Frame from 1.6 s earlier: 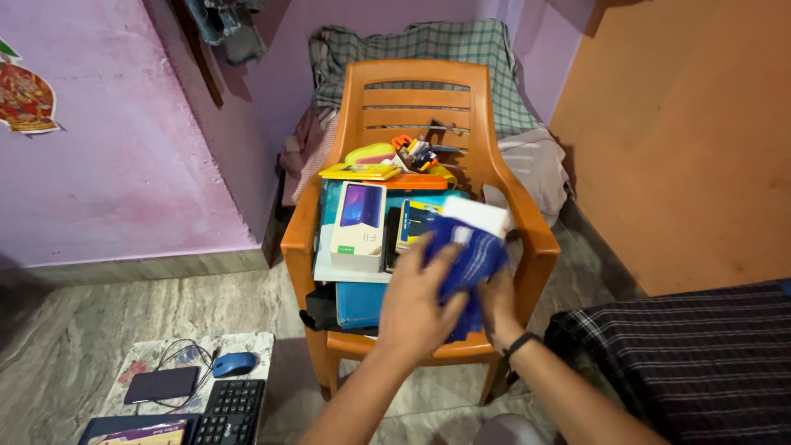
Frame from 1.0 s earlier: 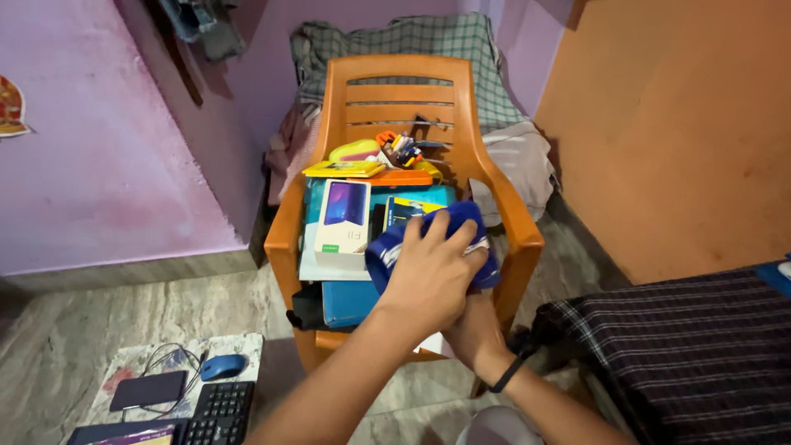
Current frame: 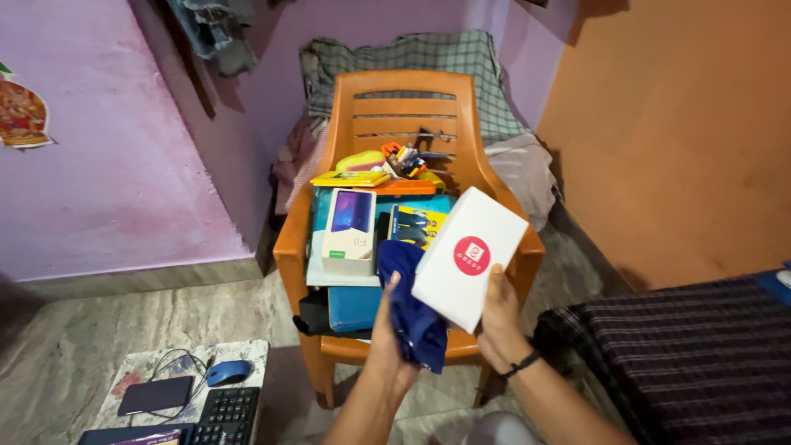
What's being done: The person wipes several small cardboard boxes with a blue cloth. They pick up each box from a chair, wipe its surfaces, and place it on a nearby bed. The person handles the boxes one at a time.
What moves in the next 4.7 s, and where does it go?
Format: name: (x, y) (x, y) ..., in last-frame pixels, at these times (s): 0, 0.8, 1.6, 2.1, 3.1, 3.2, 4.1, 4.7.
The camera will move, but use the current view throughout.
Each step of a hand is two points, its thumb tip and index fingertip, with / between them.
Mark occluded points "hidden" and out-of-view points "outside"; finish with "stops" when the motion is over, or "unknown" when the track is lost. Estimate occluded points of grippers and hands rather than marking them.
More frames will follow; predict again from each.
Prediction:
blue cloth with white stripes: (414, 307) (481, 294) (424, 252) (464, 358) (480, 275) (473, 264) (460, 296) (513, 298)
white box with red round logo: (471, 258) (467, 257) (451, 316) (497, 264) (468, 293) (476, 328) (499, 261) (564, 286)
left hand: (395, 280)/(423, 278) (470, 338)/(470, 273) (431, 259)/(412, 227) (449, 319)/(450, 309) (499, 331)/(517, 284) (487, 315)/(508, 268) (483, 327)/(448, 263) (500, 328)/(512, 286)
right hand: (498, 268)/(477, 261) (500, 277)/(472, 269) (476, 307)/(469, 287) (532, 256)/(509, 253) (491, 285)/(486, 263) (476, 297)/(487, 262) (539, 252)/(503, 248) (627, 289)/(610, 278)

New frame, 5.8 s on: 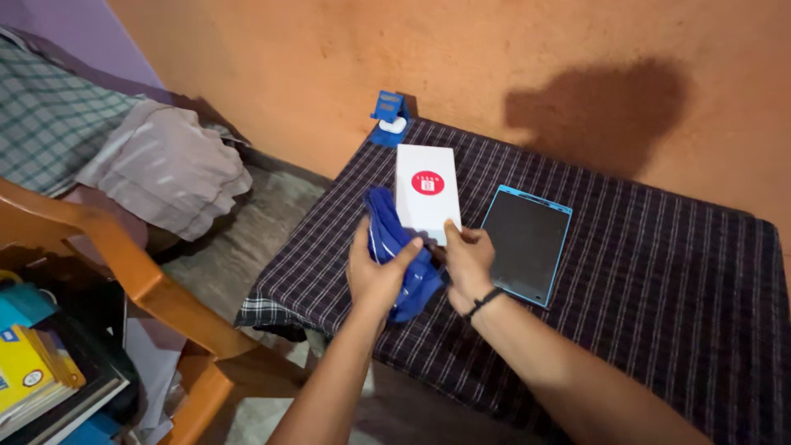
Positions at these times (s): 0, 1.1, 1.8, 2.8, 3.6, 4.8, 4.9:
blue cloth with white stripes: (399, 253) (331, 219) (341, 216) (339, 213) outside outside outside
white box with red round logo: (428, 193) (371, 170) (376, 164) (383, 162) (366, 168) stops
Oppo F11 phone box: (309, 185) (309, 185) (309, 185) (309, 185) (309, 185) outside outside
left hand: (420, 244)/(372, 213) (348, 214)/(304, 183) (356, 228)/(326, 181) (349, 231)/(316, 190) outside outside outside
right hand: (450, 221)/(455, 231) (356, 207)/(381, 203) (369, 212)/(380, 173) (372, 206)/(388, 172) (95, 361)/(72, 330) outside outside

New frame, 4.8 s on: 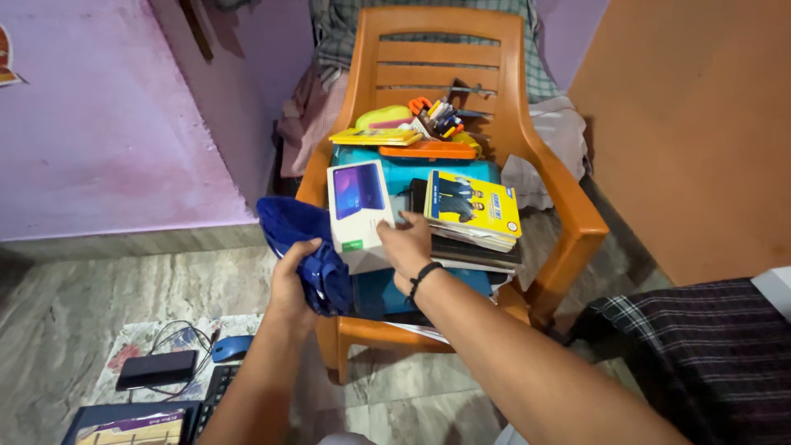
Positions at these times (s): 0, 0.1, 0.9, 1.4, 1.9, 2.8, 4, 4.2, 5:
blue cloth with white stripes: (307, 247) (300, 252) (534, 345) (602, 287) (592, 291) (622, 341) (565, 308) (588, 356) (490, 332)
Oppo F11 phone box: (362, 213) (359, 220) (568, 321) (566, 337) (587, 337) (581, 312) (592, 333) (639, 313) (560, 305)
left hand: (315, 242)/(324, 247) (310, 248)/(318, 253) (557, 362)/(519, 272) (636, 293)/(628, 244) (625, 325)/(620, 277) (651, 381)/(650, 336) (590, 290)/(552, 256) (615, 344)/(575, 301) (522, 327)/(464, 290)
right hand: (379, 221)/(391, 214) (377, 233)/(387, 229) (598, 314)/(559, 321) (588, 321)/(577, 317) (586, 329)/(581, 314) (617, 316)/(595, 312) (628, 320)/(579, 315) (676, 312)/(620, 297) (577, 320)/(546, 309)

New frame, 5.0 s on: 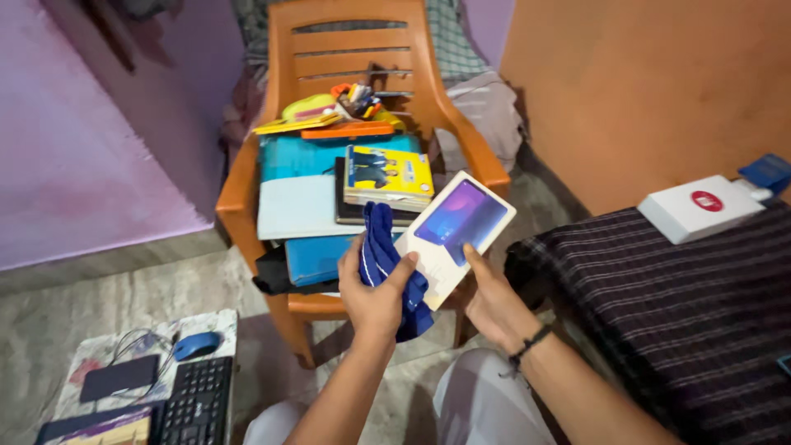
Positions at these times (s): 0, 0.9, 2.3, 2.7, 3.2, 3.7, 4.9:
blue cloth with white stripes: (389, 266) (340, 175) (337, 215) (359, 197) (375, 203) (374, 195) (315, 173)
Oppo F11 phone box: (452, 237) (389, 148) (379, 201) (384, 199) (390, 186) (372, 199) (370, 203)
left hand: (412, 256)/(367, 235) (354, 180)/(319, 157) (366, 214)/(330, 180) (386, 217)/(347, 166) (387, 227)/(388, 186) (396, 229)/(390, 175) (327, 196)/(303, 155)
right hand: (468, 248)/(448, 245) (399, 172)/(400, 161) (401, 197)/(398, 184) (405, 207)/(412, 188) (410, 194)/(407, 183) (403, 211)/(398, 198) (387, 204)/(390, 182)

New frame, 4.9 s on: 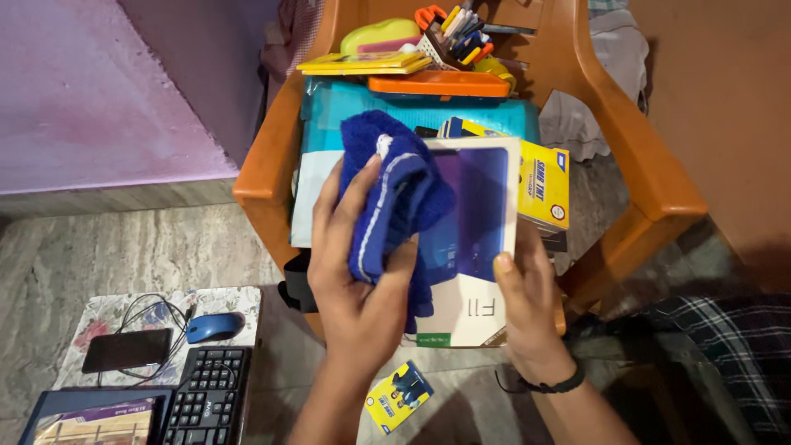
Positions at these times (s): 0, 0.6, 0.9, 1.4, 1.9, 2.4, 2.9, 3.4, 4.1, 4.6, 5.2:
blue cloth with white stripes: (393, 204) (427, 241) (317, 220) (430, 248) (360, 232) (373, 215) (440, 220) (407, 226) (436, 250) (364, 251) (572, 318)
Oppo F11 phone box: (465, 241) (512, 219) (419, 275) (591, 206) (491, 244) (496, 254) (515, 181) (483, 213) (581, 188) (502, 177) (510, 184)
left hand: (407, 246)/(376, 169) (438, 262)/(414, 200) (358, 243)/(339, 200) (515, 286)/(471, 212) (428, 282)/(388, 204) (400, 247)/(361, 175) (469, 249)/(401, 201) (440, 252)/(396, 179) (538, 291)/(421, 233) (505, 285)/(323, 231) (543, 351)/(591, 302)
right hand: (500, 255)/(498, 206) (550, 246)/(534, 207) (474, 280)/(462, 227) (613, 275)/(573, 231) (630, 204)/(605, 174) (560, 242)/(549, 224) (608, 226)/(541, 197) (521, 235)/(523, 191) (600, 267)/(543, 233) (547, 241)/(499, 212) (600, 271)/(515, 227)

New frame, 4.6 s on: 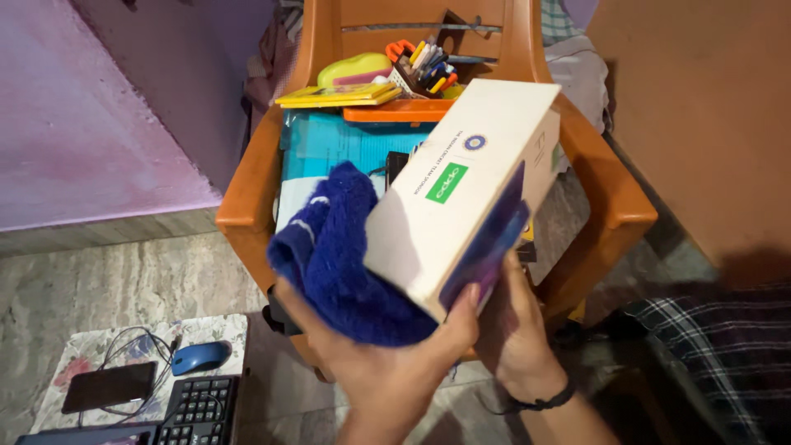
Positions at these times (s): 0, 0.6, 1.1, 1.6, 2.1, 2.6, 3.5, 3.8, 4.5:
blue cloth with white stripes: (340, 269) (526, 319) (480, 278) (415, 251) (359, 263) (329, 251) (410, 270) (324, 255) (419, 275)
Oppo F11 phone box: (467, 195) (478, 201) (449, 225) (457, 278) (471, 259) (458, 258) (413, 277) (437, 247) (495, 211)
left hand: (472, 294)/(301, 253) (505, 352)/(540, 303) (484, 346)/(475, 252) (420, 310)/(419, 229) (384, 255)/(378, 217) (361, 249)/(304, 209) (385, 329)/(392, 241) (338, 251)/(338, 224) (474, 319)/(385, 213)
right hand: (517, 252)/(472, 227) (563, 277)/(486, 240) (513, 273)/(464, 235) (497, 258)/(455, 247) (507, 256)/(474, 242) (463, 262)/(497, 204) (447, 302)/(472, 230) (435, 309)/(514, 235) (530, 226)/(500, 220)

